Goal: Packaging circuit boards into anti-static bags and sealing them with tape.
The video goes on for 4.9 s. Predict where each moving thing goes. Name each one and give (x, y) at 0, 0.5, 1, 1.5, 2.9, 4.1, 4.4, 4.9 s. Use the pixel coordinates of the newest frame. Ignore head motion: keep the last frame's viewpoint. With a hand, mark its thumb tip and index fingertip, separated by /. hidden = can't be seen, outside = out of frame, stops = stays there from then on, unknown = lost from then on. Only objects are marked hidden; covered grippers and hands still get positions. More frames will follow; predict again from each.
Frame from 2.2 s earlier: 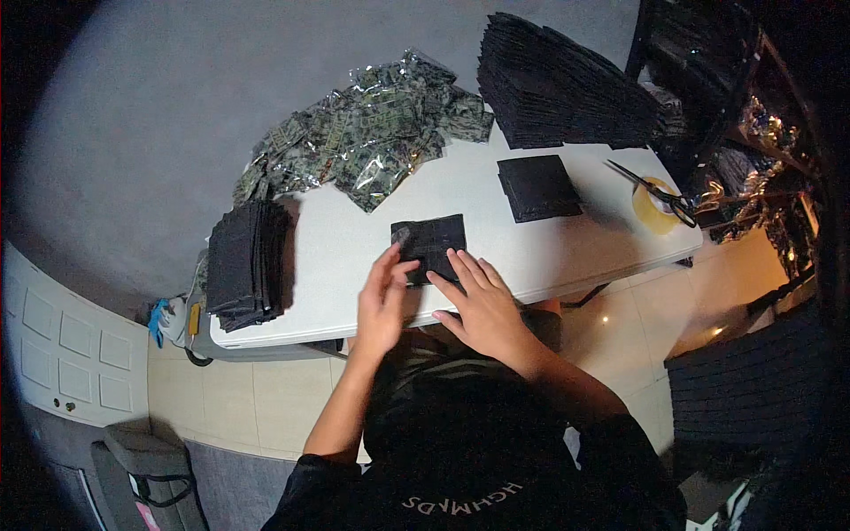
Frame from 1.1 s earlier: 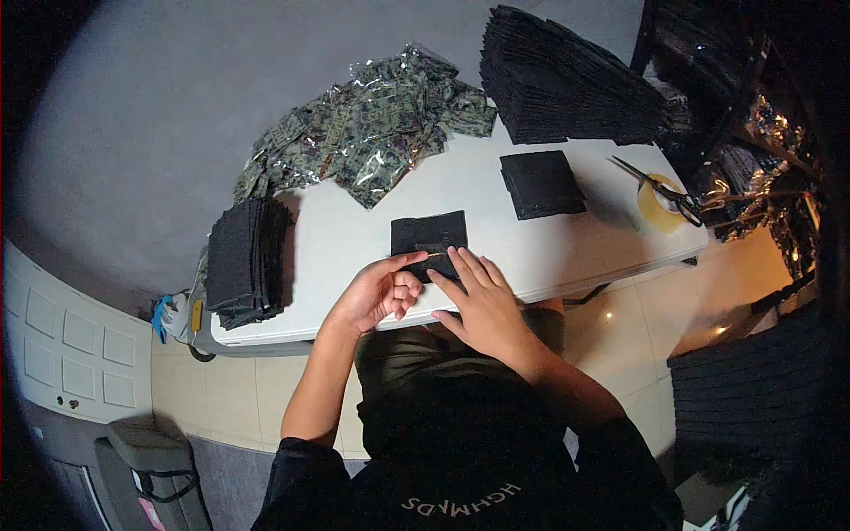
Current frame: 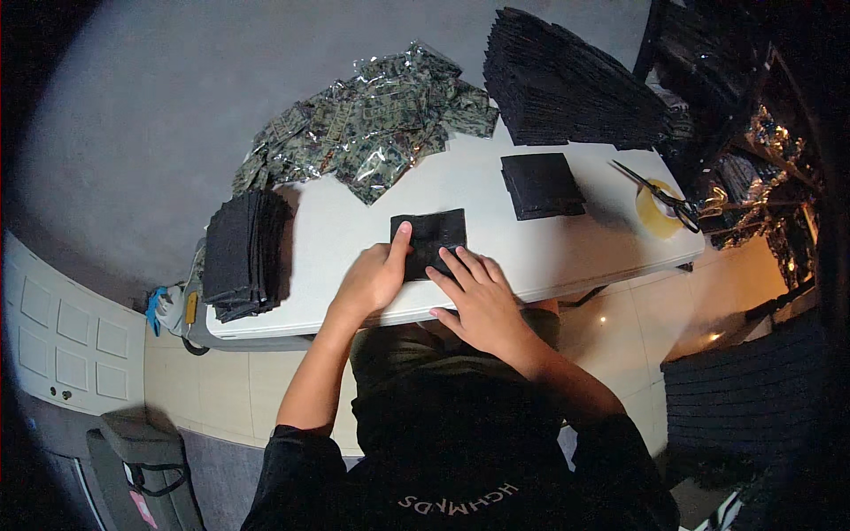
black anti-static bag packet: (429, 242) (429, 242) (429, 242) (435, 244) (435, 236) (434, 251) (480, 208) (536, 186)
left hand: (399, 223)/(401, 263) (446, 284)/(440, 250) (443, 276)/(436, 245) (408, 239)/(390, 207) (460, 257)/(437, 213) (417, 226)/(408, 218) (443, 167)/(439, 170) (507, 172)/(497, 158)

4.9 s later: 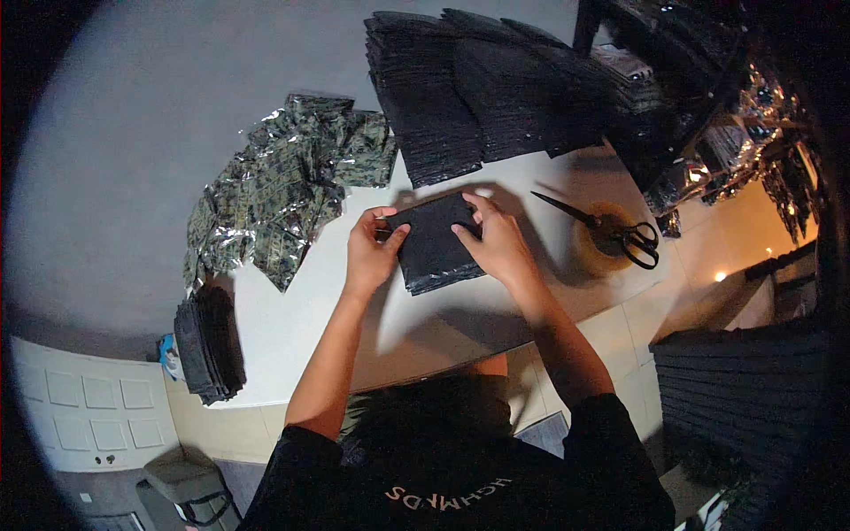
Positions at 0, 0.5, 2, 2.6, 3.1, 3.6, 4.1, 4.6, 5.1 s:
black scissors: (600, 224) (600, 224) (600, 224) (600, 224) (600, 224) (600, 224) (597, 226) (315, 262) (305, 290)
yellowish roll of clear tape: (602, 239) (602, 239) (602, 239) (602, 239) (602, 239) (602, 239) (593, 232) (497, 307) (345, 308)
left hand: (406, 228)/(395, 211) (425, 243)/(414, 207) (343, 307)/(346, 308) (296, 331)/(304, 347) (322, 320)/(321, 337) (555, 249)/(556, 237) (562, 224)/(565, 205) (305, 295)/(300, 285) (292, 312)/(287, 301)
right hand: (455, 230)/(468, 198) (432, 246)/(428, 208) (404, 294)/(405, 268) (303, 251)/(310, 257) (400, 307)/(423, 314) (565, 269)/(587, 245) (571, 252)/(584, 231) (476, 350)/(499, 327) (368, 343)/(368, 318)

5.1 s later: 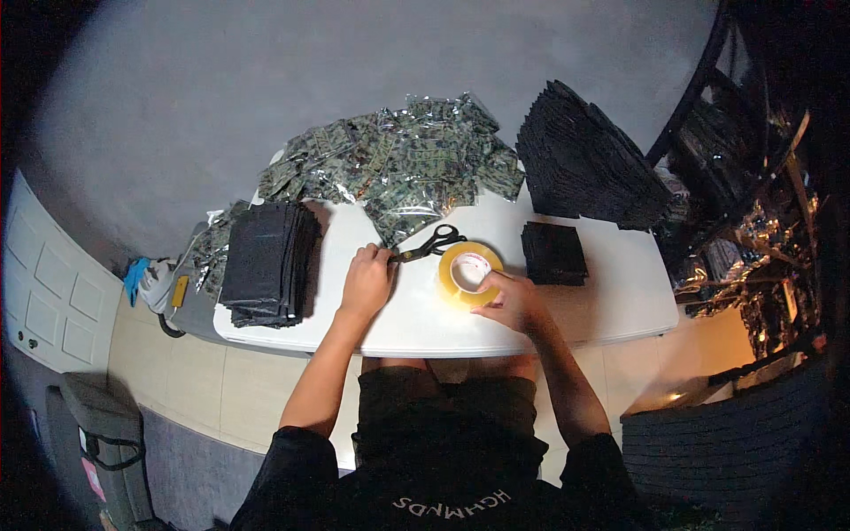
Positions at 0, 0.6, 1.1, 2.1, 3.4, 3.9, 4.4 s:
yellowish roll of clear tape: (470, 275) (468, 274) (481, 261) (480, 285) (488, 273) stops
left hand: (392, 266)/(390, 255) (433, 289)/(432, 272) (419, 287)/(419, 285) (395, 300)/(391, 299) (376, 303)/(373, 310) (351, 304)/(345, 313) (356, 316)/(354, 320)
right hand: (476, 313)/(485, 291) (477, 313)/(484, 289) (470, 299)/(485, 284) (456, 307)/(471, 294) (474, 305)/(476, 288) (454, 259)/(457, 247) (451, 246)/(440, 232)

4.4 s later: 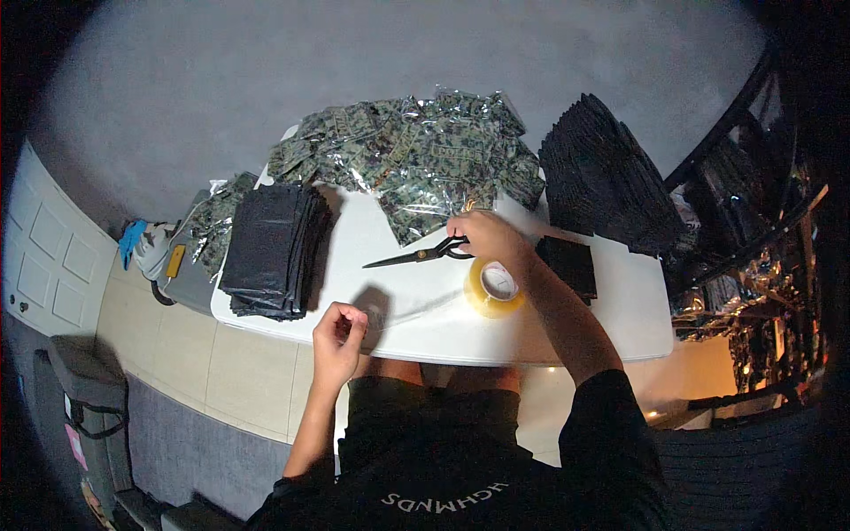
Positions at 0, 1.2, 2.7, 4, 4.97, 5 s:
black scissors: (429, 254) (460, 353) (382, 353) (382, 353) (452, 327) (454, 328)
left hand: (362, 315)/(359, 319) (363, 300)/(363, 303) (354, 304)/(358, 306) (353, 305)/(358, 308) (364, 318)/(346, 278) (369, 320)/(350, 278)
right hand: (463, 248)/(454, 233) (452, 396)/(447, 386) (381, 390)/(378, 399) (378, 389)/(376, 395) (443, 365)/(440, 369) (446, 364)/(443, 368)

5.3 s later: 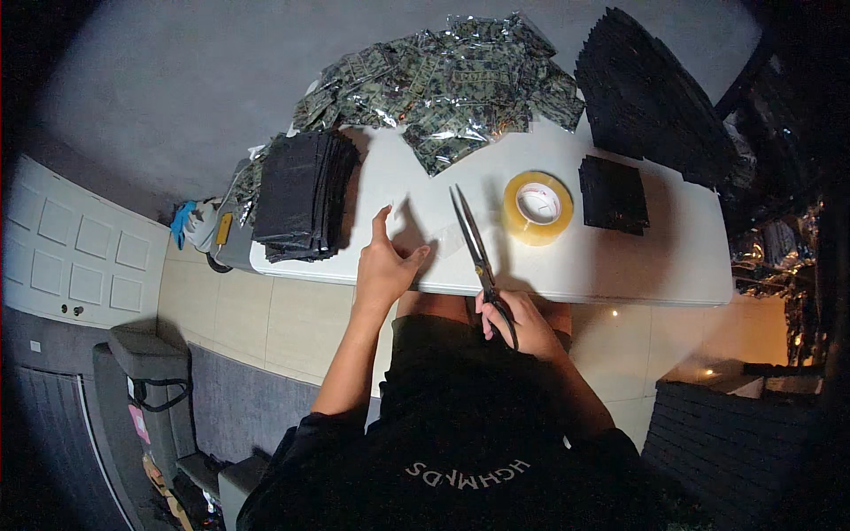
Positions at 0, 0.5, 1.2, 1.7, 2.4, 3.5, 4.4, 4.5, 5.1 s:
black scissors: (483, 271) (482, 287) (445, 289) (439, 279) (439, 280) (448, 275) (466, 297) (465, 291) (457, 271)
small piece of clear tape: (397, 202) (381, 191) (377, 187) (378, 191) (377, 198) (367, 198) (378, 183) (379, 180) (384, 179)
small piece of clear tape: hidden hidden hidden hidden hidden (405, 215) (413, 190) (415, 190) (420, 191)
left hand: (422, 251)/(388, 211) (406, 237)/(376, 198) (400, 232)/(372, 195) (400, 232)/(369, 198) (397, 238)/(370, 205) (389, 240)/(365, 206) (386, 219)/(374, 188) stops
right hand: (482, 303)/(481, 308) (484, 324)/(481, 328) (449, 324)/(444, 333) (438, 314)/(438, 325) (437, 313)/(438, 325) (443, 302)/(445, 318) (469, 327)/(463, 339) (467, 321)/(460, 332) (454, 297)/(450, 312)

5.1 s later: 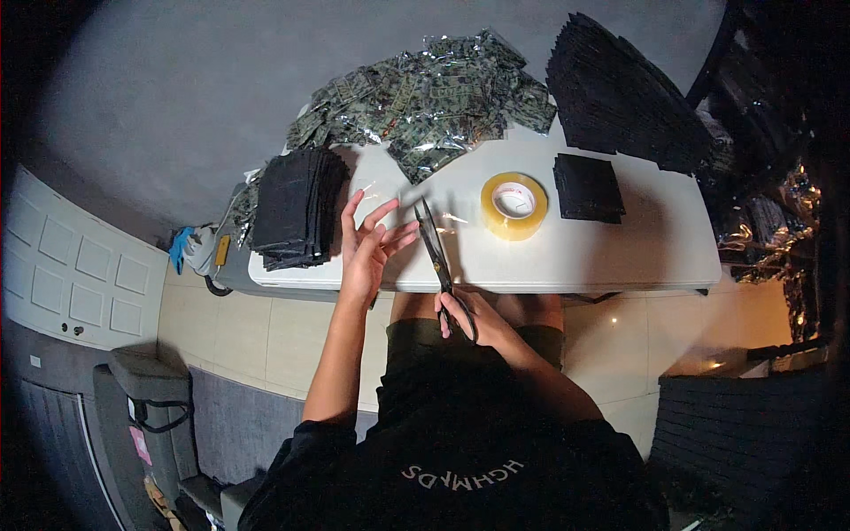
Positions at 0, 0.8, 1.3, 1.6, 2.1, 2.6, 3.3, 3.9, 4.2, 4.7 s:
black scissors: (441, 269) (429, 272) (474, 215) (506, 194) stops
small piece of clear tape: (368, 186) (357, 196) (334, 182) (389, 168) (506, 173) (544, 185) (543, 212) (559, 227) (593, 245) (612, 256)
small piece of clear tape: (401, 195) (389, 204) (375, 184) (432, 175) (546, 183) (568, 201) (568, 235) (580, 257) (606, 280) (613, 292)
small piece of clear tape: hidden (412, 226) (390, 223) (451, 218) (554, 245) (597, 279) (602, 279) (599, 277) (602, 279) hidden
left hand: (377, 222)/(362, 191) (368, 229)/(351, 200) (345, 229)/(330, 187) (401, 225)/(383, 172) (517, 243)/(496, 173) (551, 245)/(531, 186) (544, 259)/(533, 208) (553, 272)/(547, 221) (581, 289)/(581, 238) (598, 299)/(602, 250)
right hand: (440, 295)/(438, 311) (431, 298)/(436, 316) (489, 234)/(490, 216) (525, 207)/(529, 191) (549, 251)/(544, 236) (588, 278)/(587, 276) (598, 281)/(596, 280) (596, 279)/(595, 286) (597, 287)/(600, 297) (616, 290)/(610, 280)

